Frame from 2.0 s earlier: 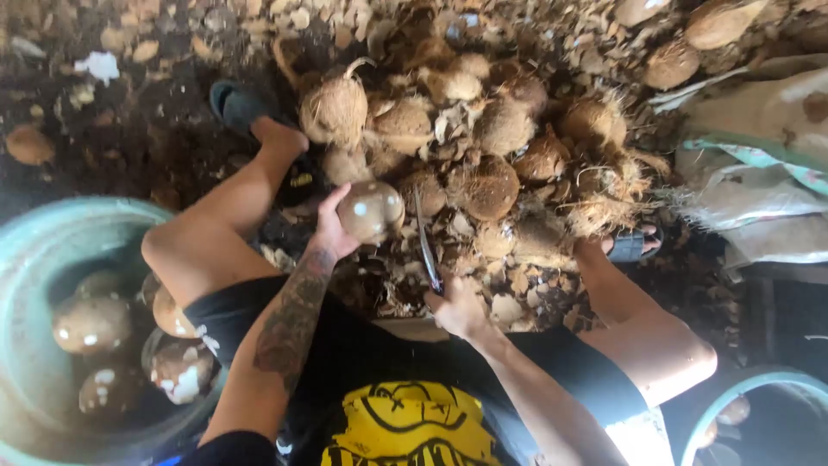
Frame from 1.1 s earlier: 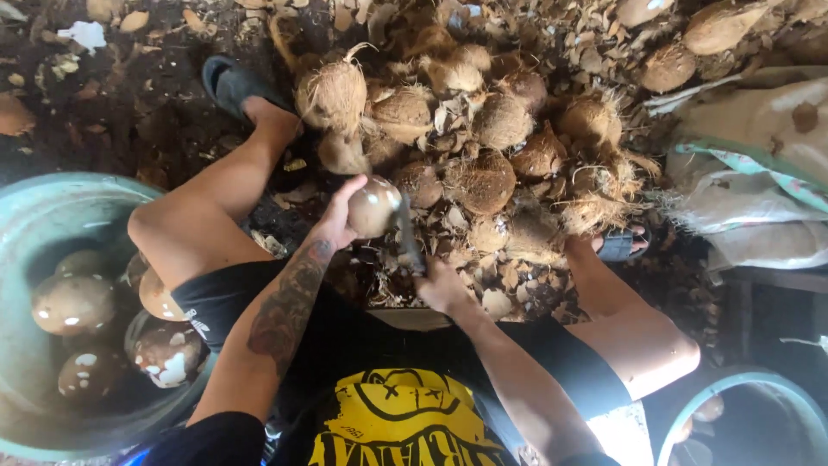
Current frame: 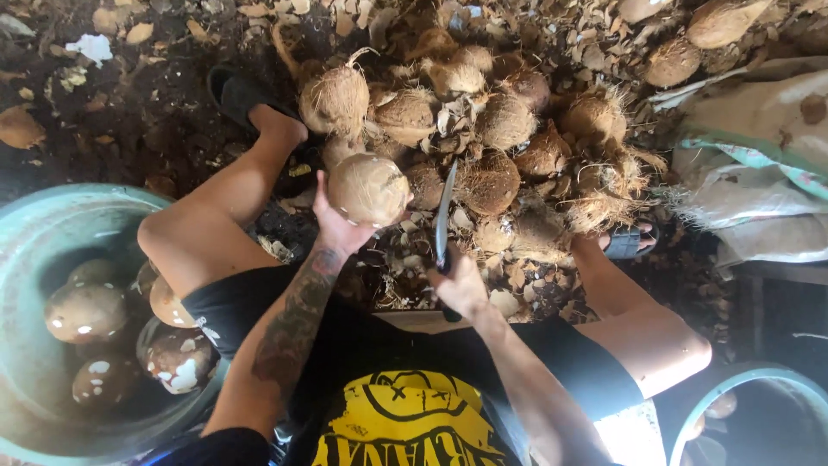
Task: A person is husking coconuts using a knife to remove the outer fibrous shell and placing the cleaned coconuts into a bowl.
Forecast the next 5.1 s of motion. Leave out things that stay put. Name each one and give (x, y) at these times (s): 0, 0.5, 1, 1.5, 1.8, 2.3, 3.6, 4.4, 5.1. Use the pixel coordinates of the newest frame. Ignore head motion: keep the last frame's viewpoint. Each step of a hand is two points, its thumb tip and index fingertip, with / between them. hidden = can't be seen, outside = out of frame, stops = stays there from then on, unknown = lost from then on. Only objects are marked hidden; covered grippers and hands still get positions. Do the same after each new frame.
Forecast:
curved knife with black handle: (441, 227) (416, 256) (459, 225) (451, 256) (534, 326) (526, 264) (432, 268) (430, 264) (438, 257)
shelled coconut with white patches: (369, 190) (375, 210) (374, 203) (370, 207) (369, 203) (371, 199) (369, 200) (375, 221) (385, 204)
left hand: (317, 170)/(360, 157) (359, 177)/(377, 191) (333, 175)/(379, 167) (323, 175)/(370, 167) (343, 175)/(365, 185) (340, 176)/(364, 180) (339, 179)/(363, 178) (357, 192)/(387, 190) (352, 182)/(378, 176)
right hand: (430, 276)/(427, 266) (425, 303)/(425, 306) (412, 291)/(428, 293) (437, 285)/(433, 288) (437, 289)/(445, 293) (443, 282)/(452, 298) (416, 280)/(419, 282) (427, 294)/(422, 292) (428, 298)/(428, 303)

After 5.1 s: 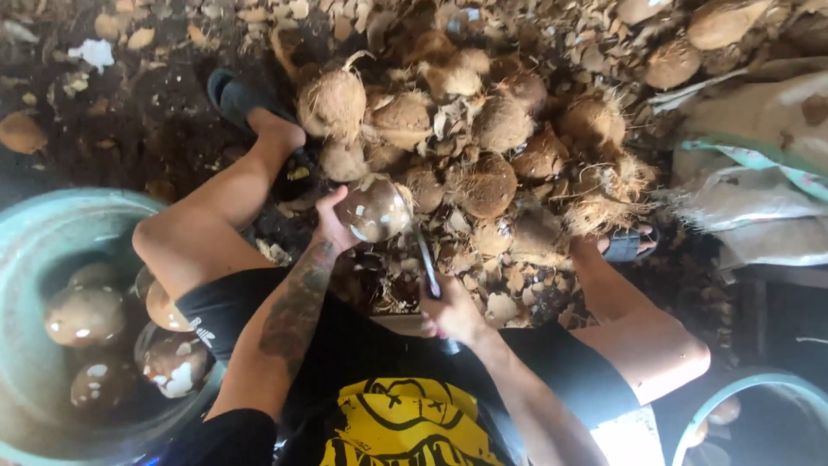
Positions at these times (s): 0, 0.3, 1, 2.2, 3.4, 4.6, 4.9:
curved knife with black handle: (427, 263) (446, 258) (421, 260) (416, 252) (401, 255) stops
shelled coconut with white patches: (376, 210) (344, 205) (365, 223) (364, 212) (372, 213) stops
left hand: (343, 188)/(370, 182) (307, 189)/(335, 175) (358, 192)/(365, 200) (340, 181)/(371, 179) (359, 186)/(371, 189) (342, 193)/(372, 194) (350, 187)/(377, 192)
right hand: (417, 305)/(417, 309) (423, 314)/(422, 319) (421, 300)/(420, 305) (409, 289)/(406, 283) (425, 291)/(420, 283) (412, 288)/(410, 277) (413, 282)/(409, 272)

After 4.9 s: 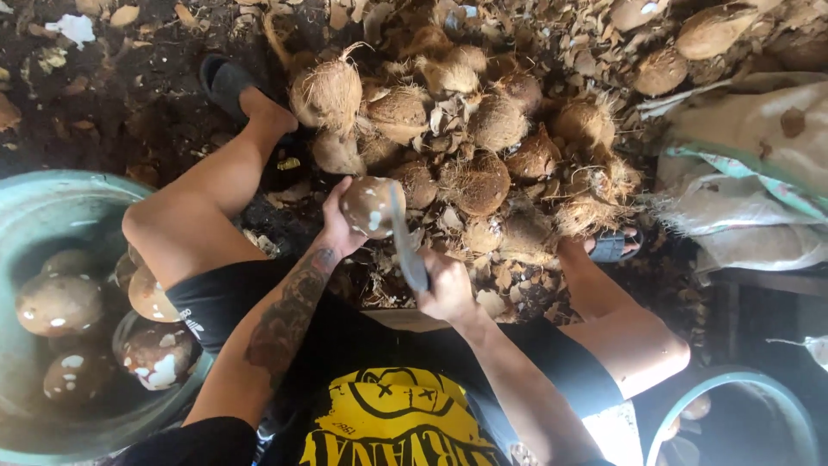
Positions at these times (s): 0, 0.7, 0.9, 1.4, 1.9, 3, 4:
curved knife with black handle: (406, 249) (435, 237) (403, 256) (442, 239) (430, 245) (493, 222) (485, 206)
shelled coconut with white patches: (371, 207) (378, 213) (376, 206) (375, 219) (373, 221) (385, 193) (351, 164)
left hand: (350, 177)/(377, 183) (357, 184)/(372, 186) (349, 179)/(381, 186) (342, 182)/(372, 190) (342, 190)/(372, 190) (373, 164)/(376, 178) (345, 169)/(327, 162)
right hand: (413, 275)/(409, 265) (429, 268)/(426, 261) (409, 277)/(408, 269) (427, 260)/(428, 267) (426, 271)/(424, 261) (480, 227)/(471, 233) (465, 226)/(457, 238)

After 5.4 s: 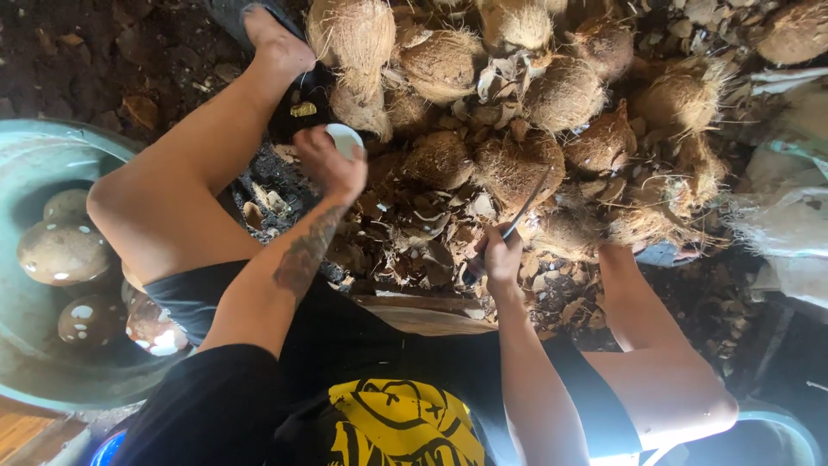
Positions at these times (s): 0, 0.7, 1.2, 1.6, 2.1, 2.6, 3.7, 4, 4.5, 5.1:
curved knife with black handle: (517, 217) (535, 215) (515, 226) (495, 250) (420, 257) (417, 256) (483, 202) (471, 299) (401, 286) (392, 284)
shelled coconut with white patches: (340, 145) (336, 165) stops
broken coconut piece with shell: hidden (431, 198) (415, 191) (418, 175) (428, 216) (428, 211) (372, 155) (386, 187) (412, 258) (407, 260)
left hand: (355, 145)/(325, 127) (446, 197)/(441, 187) (421, 152)/(441, 164) (373, 109)/(448, 149) (410, 132)/(490, 194) (447, 169)/(461, 191) (359, 123)/(394, 111) (341, 127)/(390, 165) (393, 182)/(435, 238) (399, 213)/(407, 252)
right hand: (486, 231)/(478, 240) (500, 221)/(499, 223) (490, 243)/(468, 247) (468, 265)/(452, 265) (432, 305)/(426, 289) (422, 296)/(425, 272) (470, 227)/(466, 233) (459, 324)/(467, 323) (403, 322)/(403, 308) (404, 340)/(397, 299)

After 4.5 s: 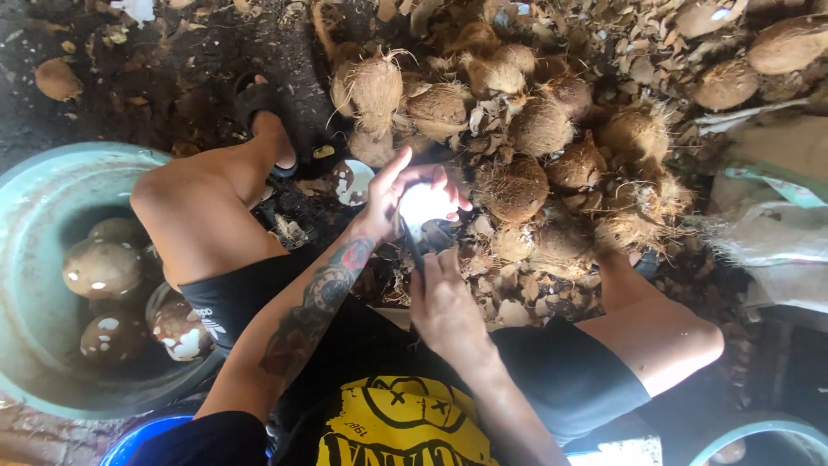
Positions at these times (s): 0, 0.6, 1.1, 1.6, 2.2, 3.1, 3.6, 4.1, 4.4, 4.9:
curved knife with black handle: (415, 249) (407, 254) (403, 253) (416, 239) (465, 239) (445, 231) (482, 215) (467, 177) (437, 219) (513, 205)
broken coconut piece with shell: (426, 206) (421, 213) (417, 224) (411, 218) (427, 195) (452, 216) (455, 226) (434, 217) (425, 192) (443, 207)
left hand: (410, 141)/(444, 189) (414, 172)/(421, 208) (413, 159)/(413, 211) (408, 168)/(411, 198) (421, 204)/(421, 192) (435, 222)/(434, 239) (441, 227)/(446, 232) (452, 224)/(451, 208) (430, 210)/(428, 199) (446, 230)/(443, 214)
right hand: (417, 278)/(417, 270) (418, 303)/(411, 269) (412, 302)/(405, 266) (420, 288)/(422, 255) (449, 263)/(458, 247) (456, 261)/(465, 251) (473, 250)/(482, 239) (451, 199)/(453, 210) (452, 245)/(455, 235) (492, 221)/(490, 227)

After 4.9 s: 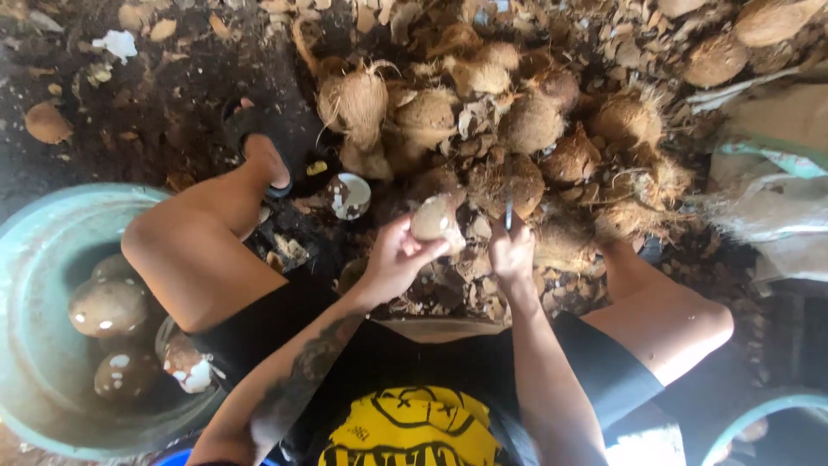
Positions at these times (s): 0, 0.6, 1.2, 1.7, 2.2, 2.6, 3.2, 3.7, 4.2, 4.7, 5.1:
curved knife with black handle: (508, 207) (446, 238) (470, 228) (510, 211) (442, 246) (543, 200) (479, 218) (443, 245) (443, 252) stops
broken coconut piece with shell: (437, 221) (437, 223) (436, 233) (439, 249) (446, 228) (443, 246) (442, 252) (433, 239) (435, 242) (439, 245) (437, 250)
left hand: (443, 244)/(438, 228) (436, 243)/(436, 231) (446, 247)/(445, 230) (439, 267)/(447, 242) (441, 259)/(441, 243) (446, 268)/(449, 242) (431, 254)/(449, 233) (431, 244)/(441, 238) (432, 248)/(437, 247) (438, 249)/(438, 267) (437, 252)/(447, 269)
right hand: (489, 225)/(488, 231) (469, 259)/(466, 249) (489, 252)/(483, 247) (503, 228)/(503, 234) (468, 276)/(462, 259) (531, 224)/(529, 228) (482, 251)/(475, 250) (463, 268)/(457, 265) (465, 277)/(461, 276) (463, 279)/(465, 260) (461, 280)/(470, 254)

